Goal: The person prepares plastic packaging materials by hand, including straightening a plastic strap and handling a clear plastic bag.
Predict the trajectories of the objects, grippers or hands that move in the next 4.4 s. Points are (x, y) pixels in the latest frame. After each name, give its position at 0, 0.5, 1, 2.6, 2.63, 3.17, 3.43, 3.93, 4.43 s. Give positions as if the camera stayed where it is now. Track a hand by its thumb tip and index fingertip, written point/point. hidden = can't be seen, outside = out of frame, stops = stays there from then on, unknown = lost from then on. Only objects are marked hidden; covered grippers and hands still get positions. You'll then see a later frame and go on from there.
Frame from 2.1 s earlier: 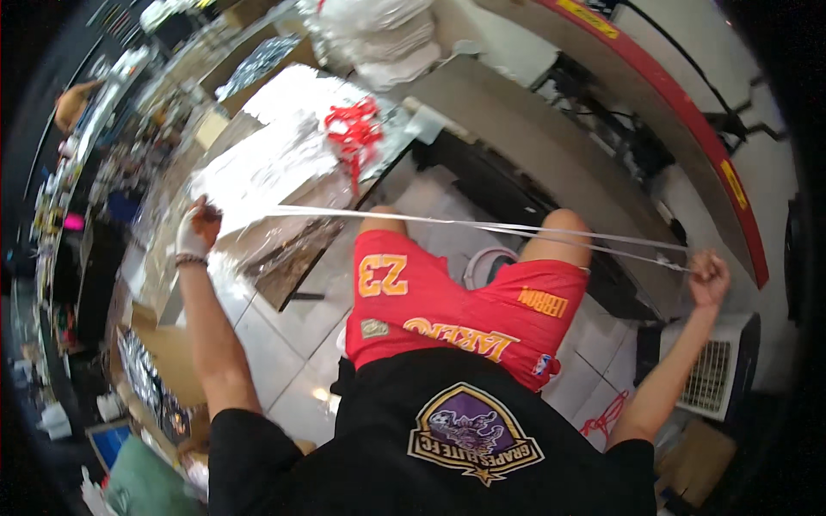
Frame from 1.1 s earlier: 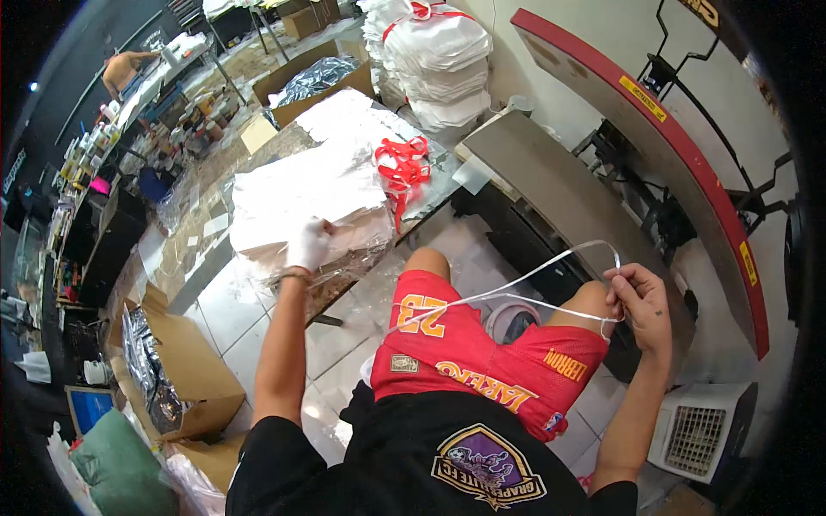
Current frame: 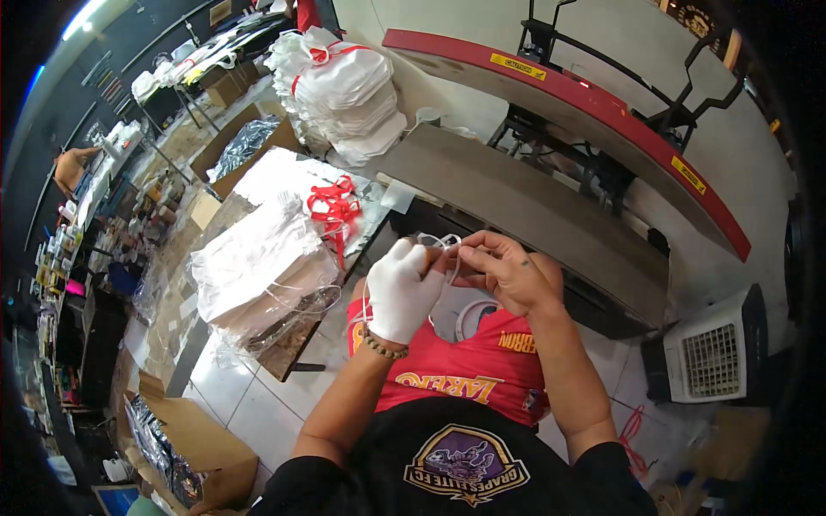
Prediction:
white plastic strap: (441, 245) (442, 271) (431, 283) (463, 276) (455, 274) (316, 190) (362, 177) (369, 177) (407, 207)
left hand: (440, 257)/(432, 255) (401, 314)/(400, 306) (339, 305)/(329, 303) (463, 258)/(461, 251) (461, 245)/(459, 237) (239, 56)/(254, 48) (141, 95)/(146, 91) (140, 127)/(142, 123) (127, 180)/(130, 175)
right hand: (466, 248)/(459, 250) (501, 240)/(494, 239) (524, 243)/(518, 243) (487, 249)/(479, 247) (491, 242)/(481, 239) (381, 329)/(371, 322) (550, 264)/(548, 268) (608, 261)/(603, 270) (656, 272)/(658, 281)

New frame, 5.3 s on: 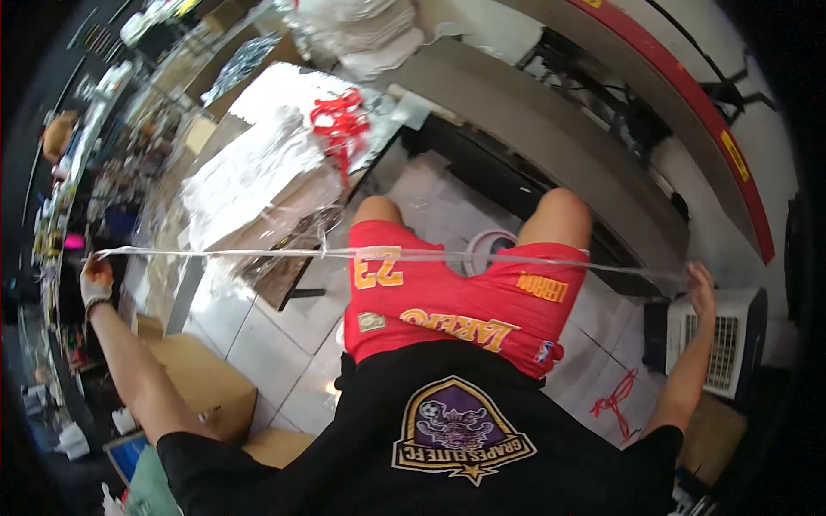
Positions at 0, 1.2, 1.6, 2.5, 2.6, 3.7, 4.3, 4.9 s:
white plastic strap: (394, 254) (392, 322) (427, 325) (472, 320) (465, 320) (436, 326) stops
white plastic strap: (297, 223) (297, 223) (297, 223) (148, 175) (123, 167) (290, 202) (382, 163) (328, 215)
left hand: (90, 254)/(94, 253) (140, 309)/(141, 319) (187, 293)/(176, 292) (67, 97)/(69, 95) (51, 122)/(57, 117) (339, 183)/(331, 179) (172, 101)/(172, 106) (194, 180)/(203, 188)
right hand: (694, 265)/(690, 260) (704, 257)/(700, 255) (744, 274)/(739, 265) (664, 255)/(664, 254) (638, 248)/(638, 245) (608, 158)/(592, 167) (394, 130)/(398, 132) (411, 207)/(419, 222)

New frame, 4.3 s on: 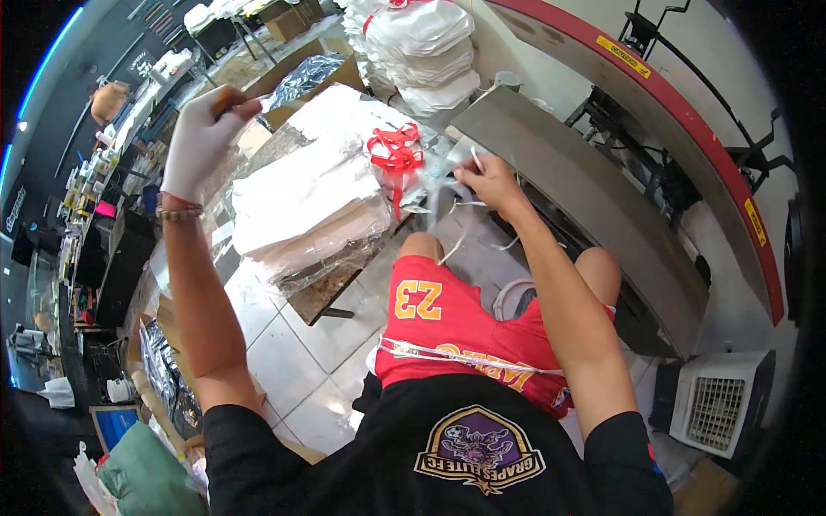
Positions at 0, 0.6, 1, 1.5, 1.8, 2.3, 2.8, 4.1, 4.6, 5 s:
white plastic strap: (445, 206) (379, 244) (432, 181) (307, 145) (346, 167) (401, 205) (463, 202) (465, 233) (477, 220) (494, 235)
left hand: (254, 107)/(252, 112) (257, 186)/(264, 194) (181, 127)/(188, 119) (206, 239)/(210, 228) (249, 213)/(254, 205) (368, 190)/(372, 165) (386, 177)/(409, 151) (503, 260)/(496, 259) (506, 256)/(505, 257) (472, 266)/(459, 270)
right hand: (452, 175)/(455, 176) (456, 248)/(461, 264) (440, 164)/(453, 167) (340, 87)/(363, 82) (397, 102)/(383, 114) (432, 172)/(425, 171) (479, 173)/(473, 175) (477, 208)/(479, 206) (493, 202)/(493, 200) (508, 193)/(503, 168)

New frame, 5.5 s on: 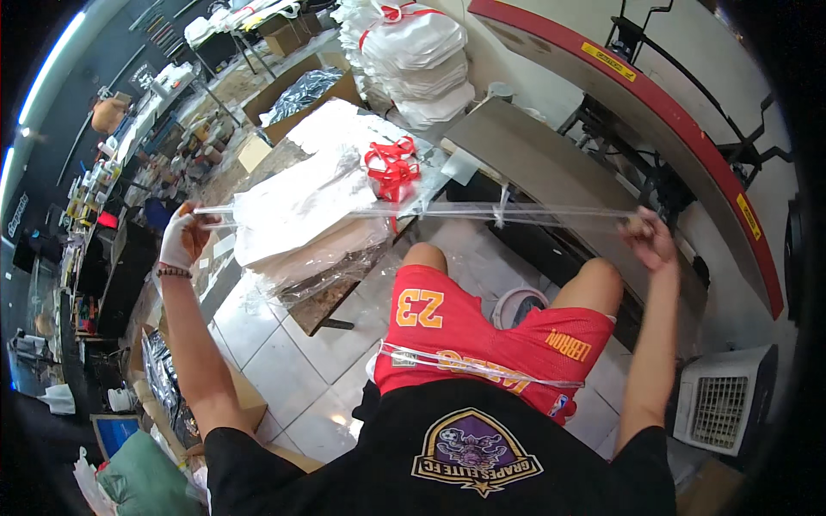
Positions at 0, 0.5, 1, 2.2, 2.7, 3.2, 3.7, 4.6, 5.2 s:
white plastic strap: (432, 212) (437, 215) (495, 327) (431, 246) (454, 251) (487, 250) (472, 264) (413, 272) (415, 256)
left hand: (198, 211)/(200, 202) (199, 206)/(202, 206) (301, 303)/(304, 304) (228, 214)/(226, 227) (374, 193)/(382, 200) (480, 257)/(482, 240) (456, 258)/(457, 242) (363, 240)/(377, 222) (391, 234)/(393, 222)
right hand: (647, 206)/(652, 226) (684, 216)/(684, 234) (662, 283)/(664, 293) (537, 231)/(532, 228) (512, 221)/(501, 198) (484, 257)/(483, 221) (492, 270)/(500, 246) (438, 274)/(444, 259) (437, 230)/(443, 216)

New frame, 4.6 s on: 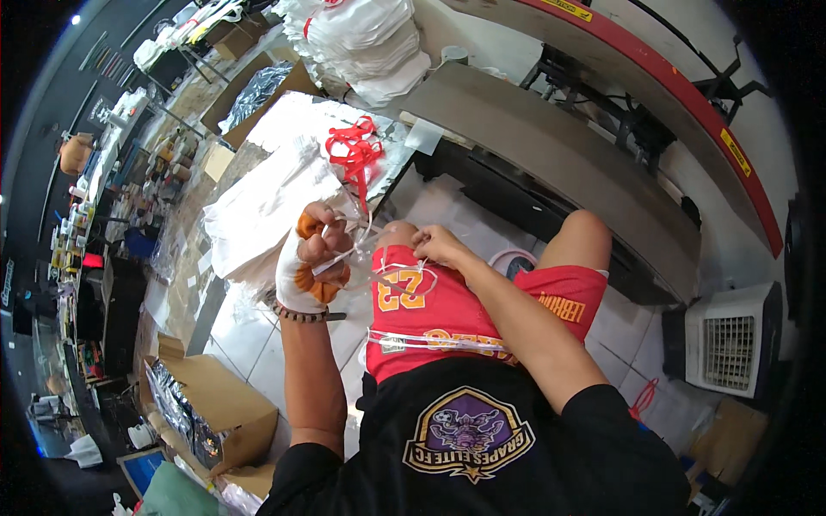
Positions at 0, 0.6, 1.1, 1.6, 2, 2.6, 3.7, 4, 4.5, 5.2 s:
white plastic strap: (381, 258) (373, 243) (342, 246) (397, 238) (431, 224) (384, 247) (412, 245) (412, 243) (407, 231) (309, 219)
left hand: (309, 240)/(323, 216) (340, 226)/(342, 212) (290, 223)/(299, 204) (309, 225)/(309, 231) (416, 221)/(398, 212) (283, 221)/(289, 229) (393, 255)/(383, 253) (386, 265)/(375, 259) (383, 251)/(373, 251) (289, 140)/(304, 141)
right hand: (412, 252)/(416, 236) (394, 210)/(398, 194) (368, 248)/(348, 212) (425, 169)/(423, 190) (436, 176)/(427, 195) (448, 195)/(449, 221) (474, 262)/(476, 264) (469, 274)/(474, 265) (471, 229)/(472, 226) (483, 110)/(478, 99)

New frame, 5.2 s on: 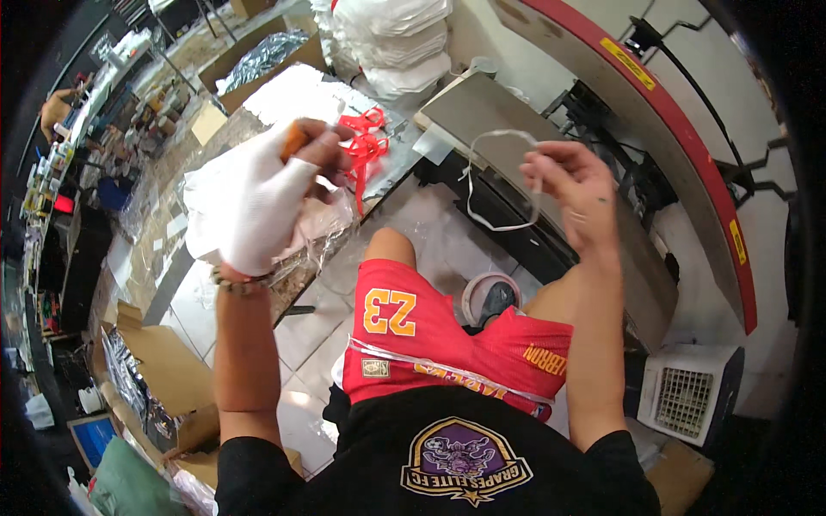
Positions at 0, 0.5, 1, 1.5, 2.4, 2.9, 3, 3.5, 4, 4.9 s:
white plastic strap: (336, 239) (456, 205) (406, 233) (352, 240) (436, 250) (434, 257) (433, 252) (446, 252) (539, 290) (524, 256)
left hand: (331, 136)/(343, 139) (457, 221)/(464, 190) (418, 223)/(421, 177) (279, 220)/(282, 204) (388, 237)/(393, 225) (426, 272)/(429, 252) (424, 271)/(424, 251) (381, 253)/(356, 237) (393, 253)/(381, 237) (290, 215)/(271, 204)
right hand: (543, 157)/(537, 142) (459, 209)/(461, 190) (411, 262)/(420, 245) (456, 248)/(456, 248) (458, 262)/(440, 225) (434, 258)/(434, 248) (430, 258)/(432, 247) (491, 260)/(490, 226) (725, 305)/(726, 290) (730, 325)/(731, 317)

